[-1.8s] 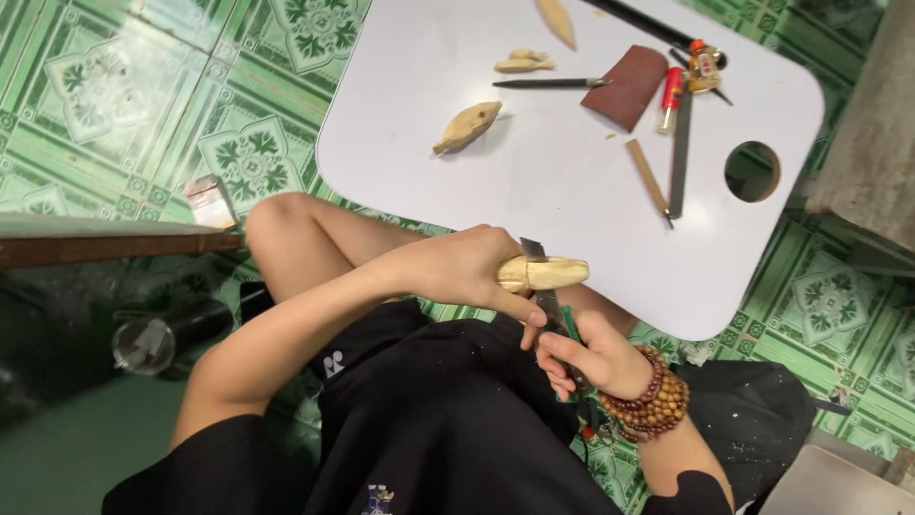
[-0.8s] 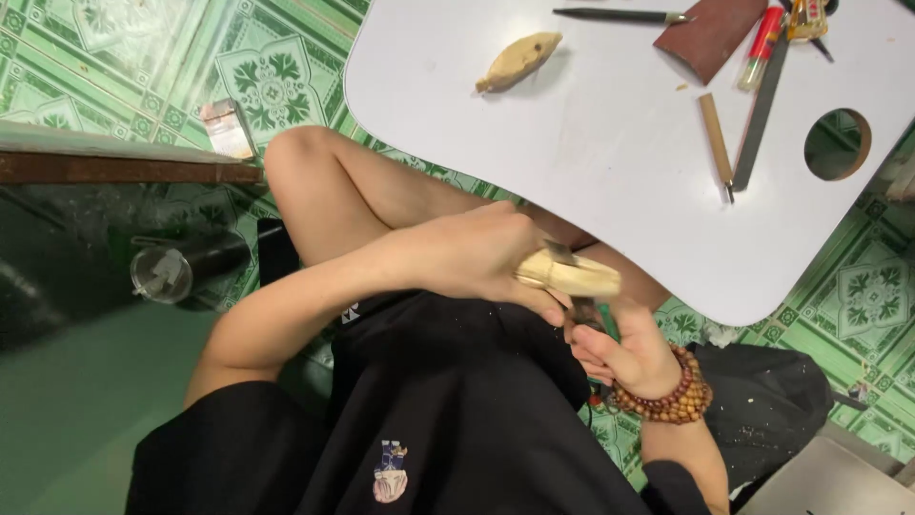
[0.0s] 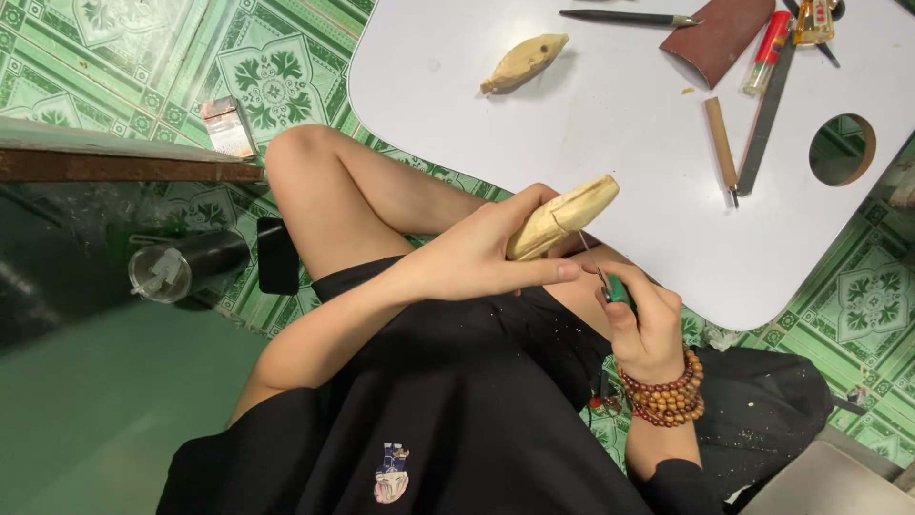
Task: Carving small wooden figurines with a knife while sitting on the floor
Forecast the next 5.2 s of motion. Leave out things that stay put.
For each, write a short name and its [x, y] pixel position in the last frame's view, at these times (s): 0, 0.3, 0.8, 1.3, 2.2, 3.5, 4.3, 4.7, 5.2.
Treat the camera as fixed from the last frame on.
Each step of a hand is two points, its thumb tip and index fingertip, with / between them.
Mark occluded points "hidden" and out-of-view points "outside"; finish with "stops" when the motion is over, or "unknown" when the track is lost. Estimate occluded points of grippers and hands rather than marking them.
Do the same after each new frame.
pale wooden figurine blank with a cut groove: [558, 222] [565, 238] [561, 242] [553, 234] [607, 159] [611, 159] [611, 160] [612, 158] [598, 180]
green-handled utility knife: [612, 288] [605, 286] [591, 289] [586, 281] [632, 224] [635, 224] [647, 226] [650, 227] [633, 247]
left hand: [574, 271]/[570, 224] [586, 296]/[571, 237] [583, 292]/[554, 236] [573, 270]/[542, 236] [605, 178]/[577, 156] [604, 181]/[576, 161] [610, 181]/[578, 161] [607, 178]/[580, 157] [587, 211]/[584, 176]
right hand: [613, 299]/[593, 262] [593, 301]/[581, 253] [582, 312]/[590, 279] [572, 291]/[584, 275] [626, 236]/[658, 189] [630, 238]/[652, 190] [637, 242]/[657, 185] [625, 238]/[667, 251] [627, 252]/[631, 253]

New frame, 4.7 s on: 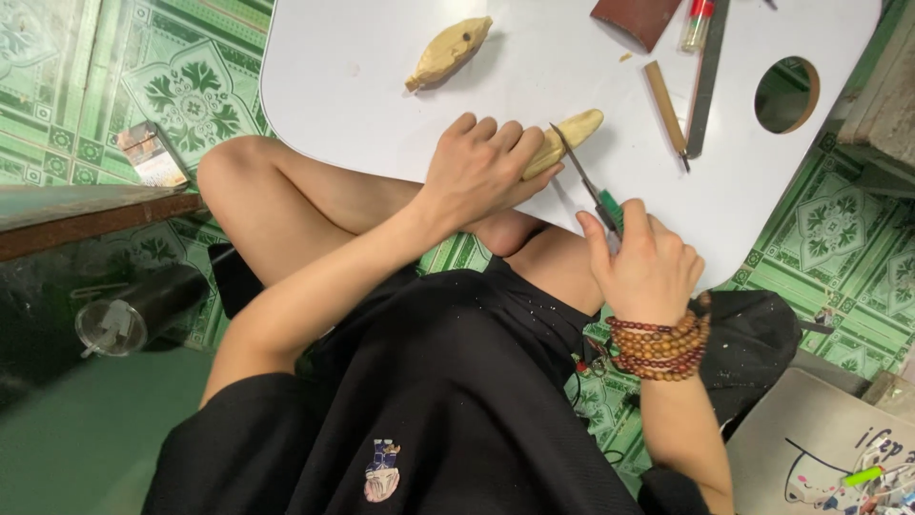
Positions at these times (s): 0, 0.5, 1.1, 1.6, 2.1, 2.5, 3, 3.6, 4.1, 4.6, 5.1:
pale wooden figurine blank with a cut groove: [556, 143] [543, 170] [537, 201] [541, 232] [543, 247] [523, 218] [536, 253] [483, 287] [453, 252] [435, 257] [432, 247]
green-handled utility knife: [605, 206] [591, 227] [578, 248] [581, 271] [616, 277] [631, 159] [637, 176] stops
left hand: [554, 164]/[523, 146] [536, 204]/[529, 166] [533, 244]/[533, 227] [540, 267]/[521, 247] [549, 302]/[522, 300] [538, 249]/[524, 227] [532, 279]/[523, 245] [494, 295]/[495, 285] [456, 242]/[452, 236] [433, 259]/[413, 271] [432, 246]/[416, 263]
right hand: [581, 221]/[624, 226] [585, 235]/[589, 234] [570, 246]/[574, 250] [578, 276]/[577, 268] [583, 257]/[567, 270] [619, 193]/[658, 146] [593, 249]/[571, 228] [495, 280]/[498, 271] [442, 271]/[438, 243] [436, 259]/[445, 253] [436, 246]/[444, 246]

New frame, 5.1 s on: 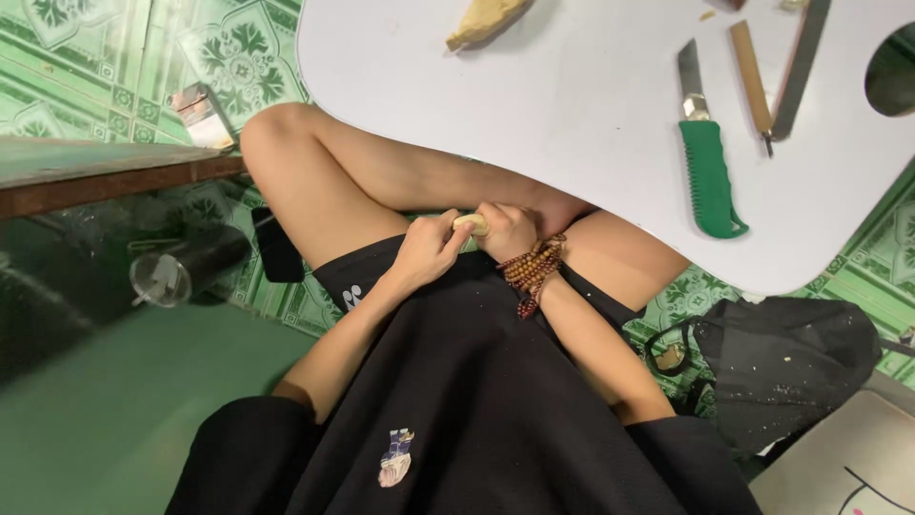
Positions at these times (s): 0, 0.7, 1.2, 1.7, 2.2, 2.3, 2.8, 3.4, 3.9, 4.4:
pale wooden figurine blank with a cut groove: [469, 225] [446, 241] [438, 243] [439, 242] [443, 266] [448, 259] [453, 248] [488, 272] [506, 325] [494, 248]
left hand: [468, 223]/[450, 240] [460, 257]/[427, 244] [454, 259]/[422, 247] [452, 254]/[422, 242] [459, 271]/[431, 262] [460, 268]/[436, 254] [454, 260]/[437, 240] [499, 294]/[460, 274] [503, 358]/[474, 337] [496, 260]/[478, 245]
right hand: [473, 224]/[482, 224] [455, 242]/[457, 233] [447, 233]/[451, 236] [455, 225]/[456, 237] [459, 228]/[455, 247] [466, 247]/[466, 254] [468, 234]/[469, 236] [497, 238]/[504, 257] [492, 307]/[509, 310] [473, 257]/[485, 245]

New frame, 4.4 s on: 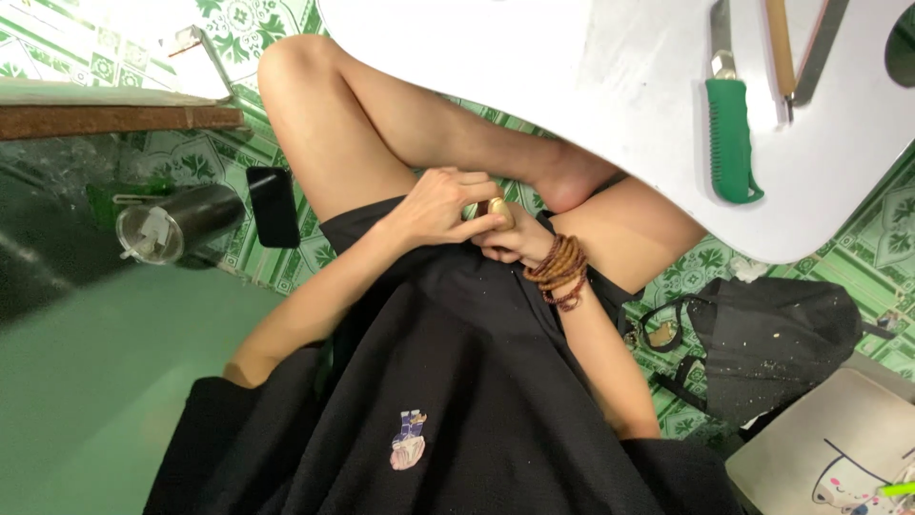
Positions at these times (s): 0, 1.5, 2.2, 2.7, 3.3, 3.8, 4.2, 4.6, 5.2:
pale wooden figurine blank with a cut groove: [500, 215] [481, 186] [551, 212] [614, 245] [650, 210] [685, 102] [656, 60] [643, 78] [638, 86]
left hand: [505, 223]/[486, 209] [499, 191]/[469, 199] [581, 242]/[535, 238] [631, 262]/[625, 231] [686, 223]/[639, 208] [748, 84]/[693, 100] [703, 78]/[652, 69] [677, 71]/[631, 86] [667, 74]/[624, 92]
right hand: [478, 225]/[489, 213] [473, 202]/[473, 218] [539, 196]/[536, 194] [591, 218]/[579, 248] [599, 173]/[602, 217] [623, 86]/[631, 129] [622, 54]/[607, 69] [600, 67]/[597, 109] [606, 71]/[600, 124]

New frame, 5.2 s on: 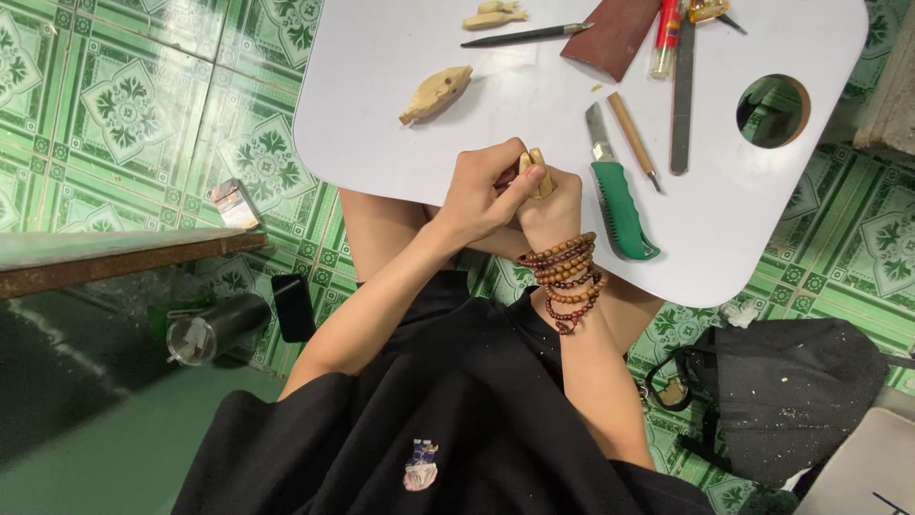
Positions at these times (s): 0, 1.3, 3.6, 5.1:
pale wooden figurine blank with a cut groove: [536, 175] [546, 175] [500, 161] [500, 150]
left hand: [540, 167]/[519, 182] [534, 149]/[568, 170] [501, 164]/[503, 146] [504, 158]/[507, 159]

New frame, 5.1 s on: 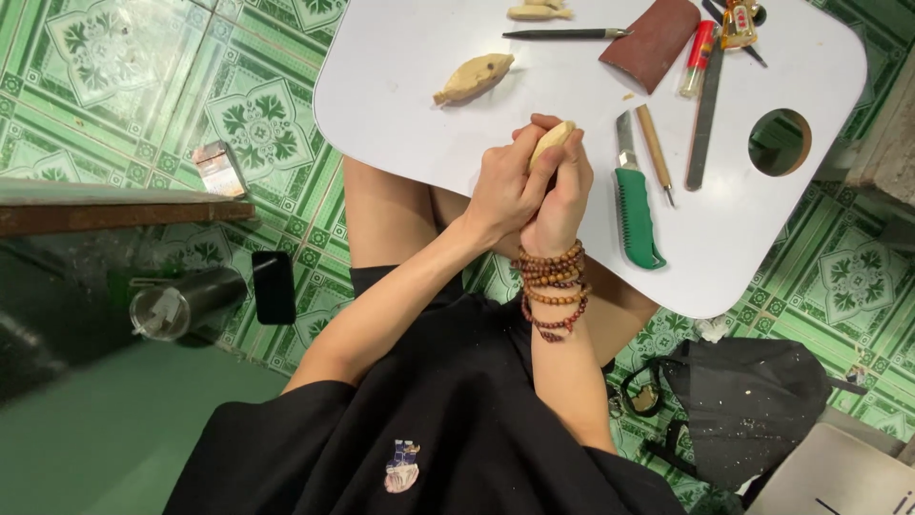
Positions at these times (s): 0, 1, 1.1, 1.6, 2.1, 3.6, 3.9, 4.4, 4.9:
pale wooden figurine blank with a cut groove: [552, 146] [563, 147] [570, 142] [561, 147] [561, 159] [573, 280] [583, 294] [549, 272] [549, 289]
left hand: [556, 154]/[552, 156] [550, 143]/[542, 183] [554, 141]/[544, 181] [554, 151]/[546, 179] [554, 163]/[552, 176] [580, 296]/[574, 258] [582, 309]/[566, 277] [550, 285]/[543, 250] [545, 248]/[515, 285]
right hand: [555, 137]/[535, 130] [583, 143]/[560, 158] [581, 141]/[561, 155] [580, 147]/[564, 159] [583, 157]/[565, 155] [617, 298]/[589, 260] [646, 303]/[605, 286] [549, 299]/[592, 242] [572, 314]/[571, 271]

